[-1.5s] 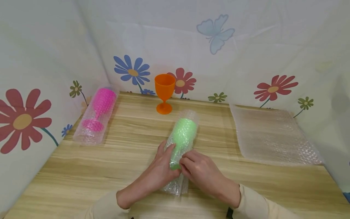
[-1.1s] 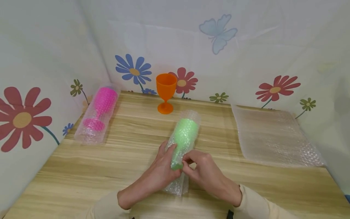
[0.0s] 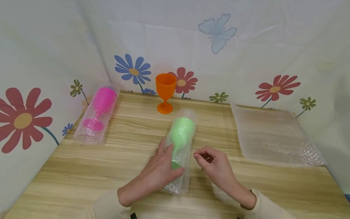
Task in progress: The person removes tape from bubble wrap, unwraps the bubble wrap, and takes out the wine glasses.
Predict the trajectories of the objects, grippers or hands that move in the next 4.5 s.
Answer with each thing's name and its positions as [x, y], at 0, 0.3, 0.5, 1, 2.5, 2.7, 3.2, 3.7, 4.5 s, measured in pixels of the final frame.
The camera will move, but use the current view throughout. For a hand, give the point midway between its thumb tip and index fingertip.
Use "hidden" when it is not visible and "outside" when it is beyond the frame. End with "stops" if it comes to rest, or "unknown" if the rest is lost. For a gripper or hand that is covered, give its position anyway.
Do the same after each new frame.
left hand: [174, 155] [175, 155] [175, 153] [180, 150] [175, 141] [172, 136] [175, 133] [176, 131] [177, 129]
right hand: [190, 154] [199, 154] [202, 156] [210, 147] [185, 142] [184, 140] [182, 140] [187, 140] [188, 140]

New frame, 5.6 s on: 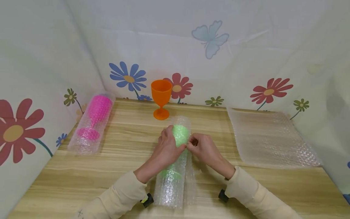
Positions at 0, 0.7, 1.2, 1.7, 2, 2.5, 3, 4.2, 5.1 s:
right hand: [185, 144] [180, 140] [184, 140] [180, 139] [181, 138] [184, 137] [187, 134] [198, 135] [210, 146]

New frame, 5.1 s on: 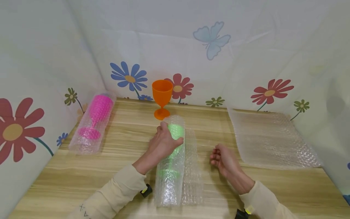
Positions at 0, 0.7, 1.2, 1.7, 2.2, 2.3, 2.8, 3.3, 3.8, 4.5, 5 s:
green plastic goblet: [173, 147] [172, 147] [169, 147] [167, 147] [161, 147] [161, 147] [160, 147] [155, 147] [153, 146] [148, 145] [145, 145]
clear bubble wrap sheet: [176, 163] [176, 163] [173, 164] [173, 164] [170, 165] [170, 165] [170, 166] [167, 166] [167, 165] [165, 166] [163, 167]
left hand: [172, 133] [170, 133] [167, 130] [167, 133] [167, 132] [167, 133] [168, 138] [161, 137] [161, 140] [153, 137] [150, 138]
right hand: [211, 146] [182, 146] [180, 148] [180, 150] [179, 157] [179, 157] [178, 157] [177, 158] stops

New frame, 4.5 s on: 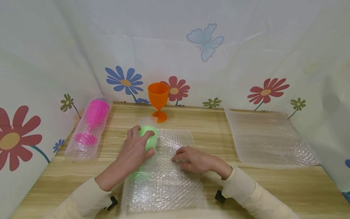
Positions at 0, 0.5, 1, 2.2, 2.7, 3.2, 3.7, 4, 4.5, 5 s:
green plastic goblet: [145, 148] [142, 148] [140, 148] [137, 148] [134, 148] [132, 148] [128, 148] stops
clear bubble wrap sheet: [162, 169] [161, 170] [160, 170] [158, 171] [157, 171] [155, 170] [154, 170] [155, 170] stops
left hand: [150, 140] [147, 141] [144, 141] [138, 141] [134, 141] [135, 139] [132, 142] stops
right hand: [173, 161] [173, 161] [173, 154] [183, 147] [188, 148] [186, 148] [185, 148] [188, 148] [193, 147] [194, 147]

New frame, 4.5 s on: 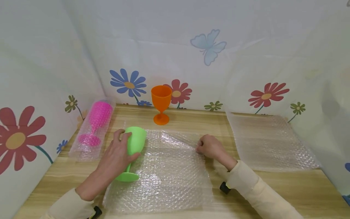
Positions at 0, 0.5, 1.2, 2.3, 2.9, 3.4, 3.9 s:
green plastic goblet: [133, 149] [132, 149] [129, 150] [125, 149] stops
clear bubble wrap sheet: [160, 171] [159, 171] [157, 171] [157, 171] [157, 171] [162, 170] [166, 168]
left hand: [132, 142] [134, 142] [131, 142] [123, 141] stops
right hand: [195, 149] [196, 149] [197, 146] [197, 150] [197, 149] [200, 147] [205, 146]

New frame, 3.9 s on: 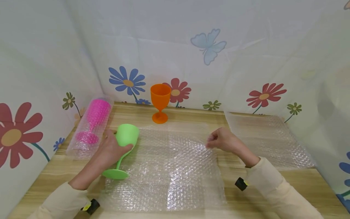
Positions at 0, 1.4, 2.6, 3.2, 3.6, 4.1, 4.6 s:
green plastic goblet: [124, 147] [124, 147] [126, 137] [125, 128] [124, 122] [125, 115] [128, 109]
clear bubble wrap sheet: [165, 167] [174, 167] [178, 168] [181, 168] [184, 173] [186, 174] [187, 175]
left hand: [121, 138] [120, 138] [123, 128] [124, 119] [121, 114] [121, 107] [123, 103]
right hand: [203, 145] [214, 144] [216, 146] [217, 147] [219, 147] [221, 150] [222, 151]

